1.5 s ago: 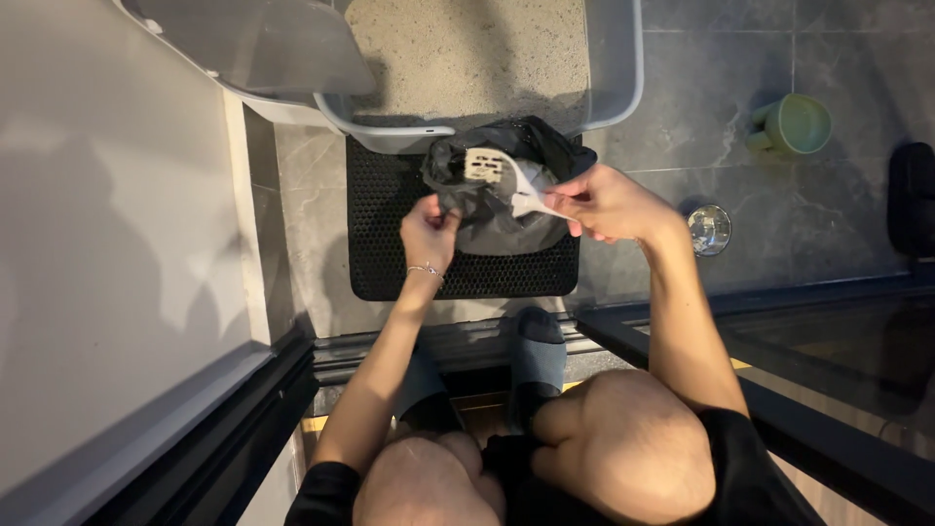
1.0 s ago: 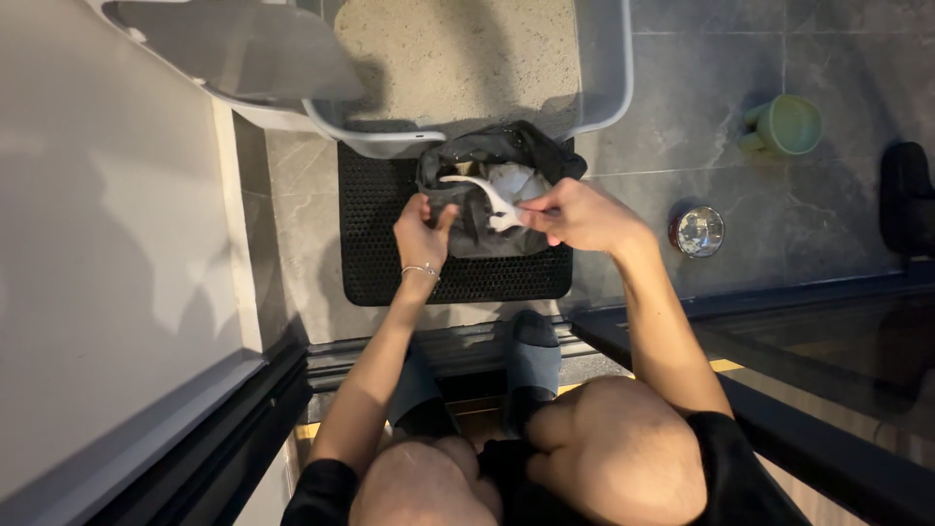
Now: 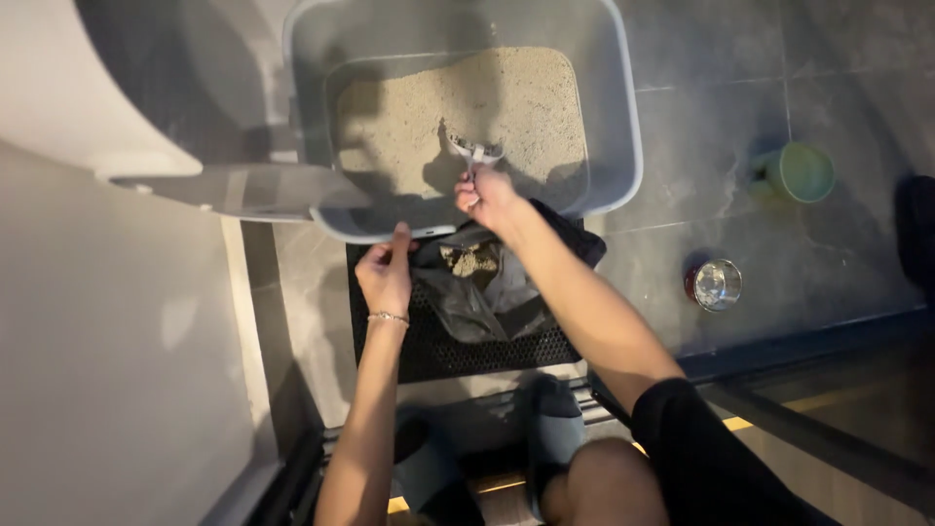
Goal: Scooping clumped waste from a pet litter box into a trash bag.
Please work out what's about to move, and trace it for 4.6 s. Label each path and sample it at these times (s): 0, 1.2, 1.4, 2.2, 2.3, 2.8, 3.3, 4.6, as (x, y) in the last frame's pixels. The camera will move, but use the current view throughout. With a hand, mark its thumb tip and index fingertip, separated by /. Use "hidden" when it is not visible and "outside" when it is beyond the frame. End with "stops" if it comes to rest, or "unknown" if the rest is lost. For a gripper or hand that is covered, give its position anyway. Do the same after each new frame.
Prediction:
white slotted litter scoop: (475, 153) (482, 161) (477, 146) (475, 136) (475, 142) (481, 133) (479, 142) (431, 168)
left hand: (402, 229)/(412, 246) (402, 237)/(409, 248) (399, 242)/(407, 251) (412, 257)/(418, 266) (413, 261)/(414, 261) (409, 249)/(416, 259) (407, 239)/(416, 250) (409, 237)/(417, 248)
right hand: (477, 169)/(465, 174) (480, 169)/(474, 174) (478, 148)/(469, 159) (466, 139)/(466, 163) (467, 145)/(463, 166) (474, 145)/(467, 159) (476, 153)/(476, 169) (437, 174)/(438, 191)

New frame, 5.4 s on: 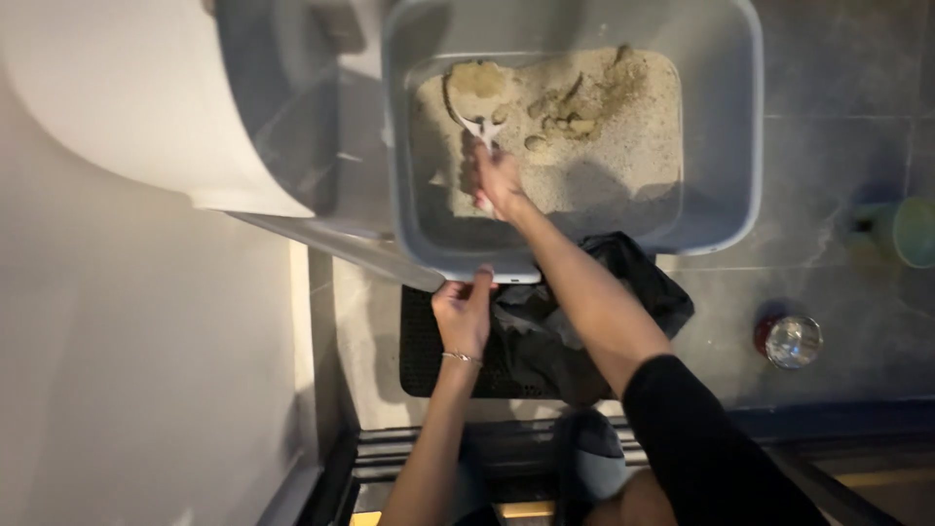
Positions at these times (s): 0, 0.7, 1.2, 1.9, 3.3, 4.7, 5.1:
white slotted litter scoop: (481, 123) (541, 143) (583, 169) (632, 200) (630, 228) (622, 332) (613, 337)
black plastic trash bag: (577, 321) (577, 321) (577, 321) (580, 338) (578, 356) stops
gray litter box tray: (570, 131) (569, 142) (566, 151) stops
left hand: (484, 270)/(488, 283) (482, 261)/(484, 277) (519, 277)/(485, 277) (489, 306)/(482, 286) (496, 302)/(494, 290) (506, 289)/(506, 273) (511, 290)/(510, 269)
right hand: (478, 141)/(475, 163) (536, 177)/(533, 197) (576, 200)/(568, 218) (632, 229)/(630, 249) (629, 259)/(626, 277) (648, 383)/(664, 351) (642, 388)/(651, 346)

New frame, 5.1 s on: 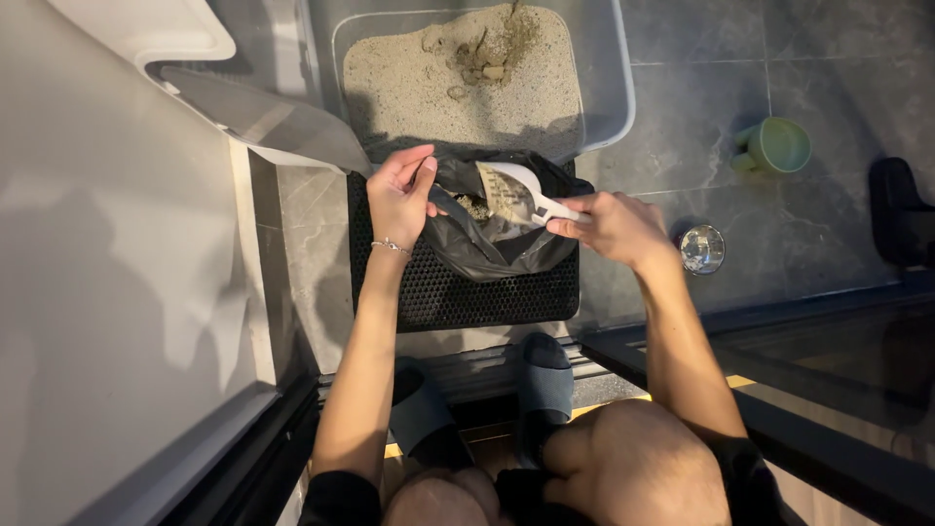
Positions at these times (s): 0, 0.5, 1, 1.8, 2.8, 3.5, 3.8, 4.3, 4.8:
white slotted litter scoop: (523, 199) (543, 122) (442, 115) (475, 80) (482, 79) (479, 79) (487, 79) (493, 80) (507, 53)
black plastic trash bag: (501, 218) (503, 208) (492, 204) stops
right hand: (548, 231)/(557, 207) (568, 143)/(560, 164) (450, 124)/(440, 129) (472, 85)/(462, 101) (482, 87)/(474, 113) (469, 76)/(463, 91) (479, 88)/(472, 107) (479, 83)/(475, 98) (498, 62)/(490, 82)

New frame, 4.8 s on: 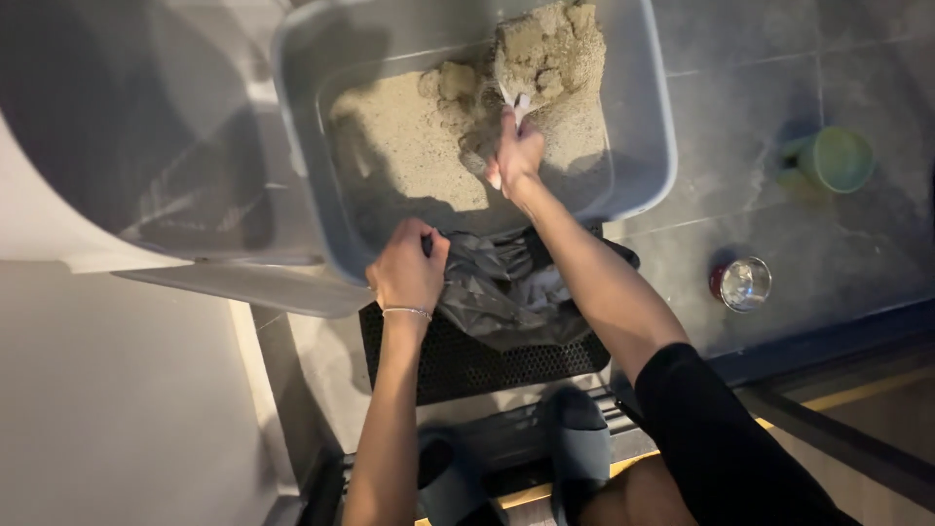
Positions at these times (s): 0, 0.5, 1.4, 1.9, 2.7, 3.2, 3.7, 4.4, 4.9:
white slotted litter scoop: (519, 99) (530, 106) (549, 118) (544, 150) (561, 182) (574, 205) (587, 348) (571, 309) (592, 292)
black plastic trash bag: (519, 289) (516, 288) (524, 300) (532, 319) (535, 321) (530, 309) (524, 316) (539, 331) (541, 331)
gray litter box tray: (475, 124) (476, 119) (471, 130) (477, 139) stops
left hand: (440, 235)/(425, 234) (440, 238)/(425, 235) (436, 235)/(423, 236) (435, 246)/(425, 244) (485, 265)/(463, 243) (476, 221)/(475, 215) (475, 214)/(468, 206) (519, 247)/(514, 235) (513, 264)/(503, 235)
right hand: (509, 111)/(501, 132) (519, 115)/(510, 132) (542, 140)/(542, 155) (536, 176)/(542, 201) (556, 206)/(566, 224) (570, 232)/(578, 252) (594, 379)/(605, 387) (578, 346)/(603, 337) (616, 336)/(625, 304)

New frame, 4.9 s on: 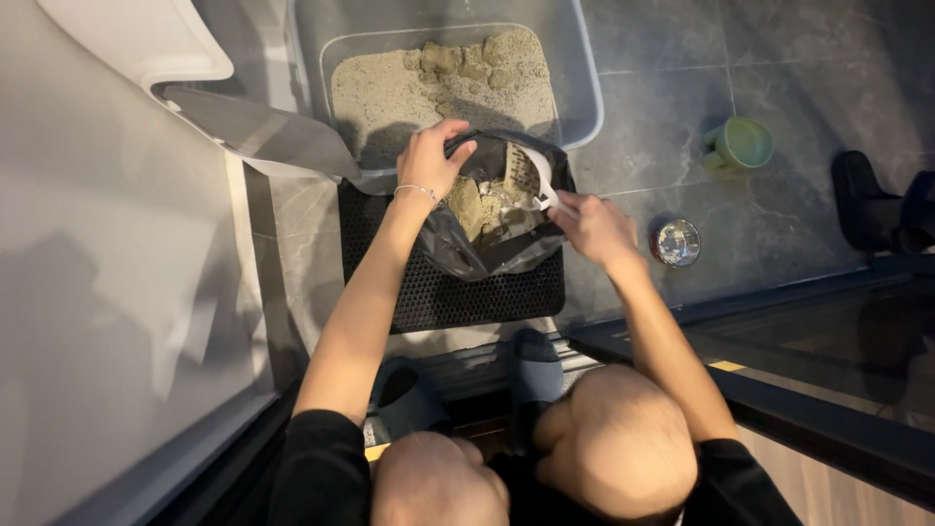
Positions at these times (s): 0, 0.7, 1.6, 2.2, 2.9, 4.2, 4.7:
white slotted litter scoop: (533, 178) (548, 170) (453, 113) (439, 69) (466, 46) (510, 63) (518, 125)
black plastic trash bag: (494, 207) (498, 209) (471, 199) (467, 195) (474, 193) (484, 198) (477, 192)
left hand: (471, 144)/(464, 125) (462, 153)/(459, 148) (441, 148)/(430, 153) (431, 146)/(420, 153) (432, 138)/(421, 143) (432, 133)/(424, 134) (433, 120)/(428, 115)
right hand: (551, 210)/(560, 193) (588, 200)/(583, 198) (457, 122)/(460, 139) (440, 86)/(434, 102) (473, 77)/(464, 86) (518, 94)/(512, 85) (543, 156)/(537, 154)

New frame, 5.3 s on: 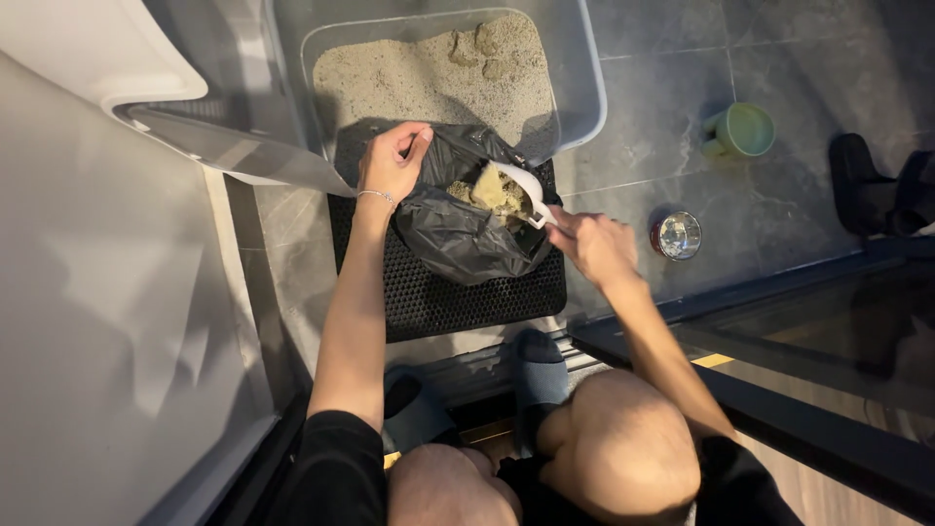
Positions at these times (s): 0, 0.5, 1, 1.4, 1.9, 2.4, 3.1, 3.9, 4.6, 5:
white slotted litter scoop: (519, 194) (542, 205) (560, 130) (456, 98) (475, 66) (509, 35) (508, 31) (517, 69) (533, 94) (523, 168)
left hand: (431, 132)/(425, 128) (432, 131)/(427, 125) (448, 156)/(429, 162) (438, 146)/(422, 153) (433, 147)/(420, 153) (431, 146)/(417, 153) (445, 132)/(423, 138) (446, 150)/(432, 152) stops
right hand: (549, 230)/(550, 206) (569, 233)/(571, 220) (589, 165)/(580, 170) (471, 109)/(463, 116) (473, 76)/(459, 92) (501, 58)/(494, 75) (507, 70)/(505, 86) (529, 109)/(526, 124) (551, 132)/(545, 145) (558, 199)/(553, 202)

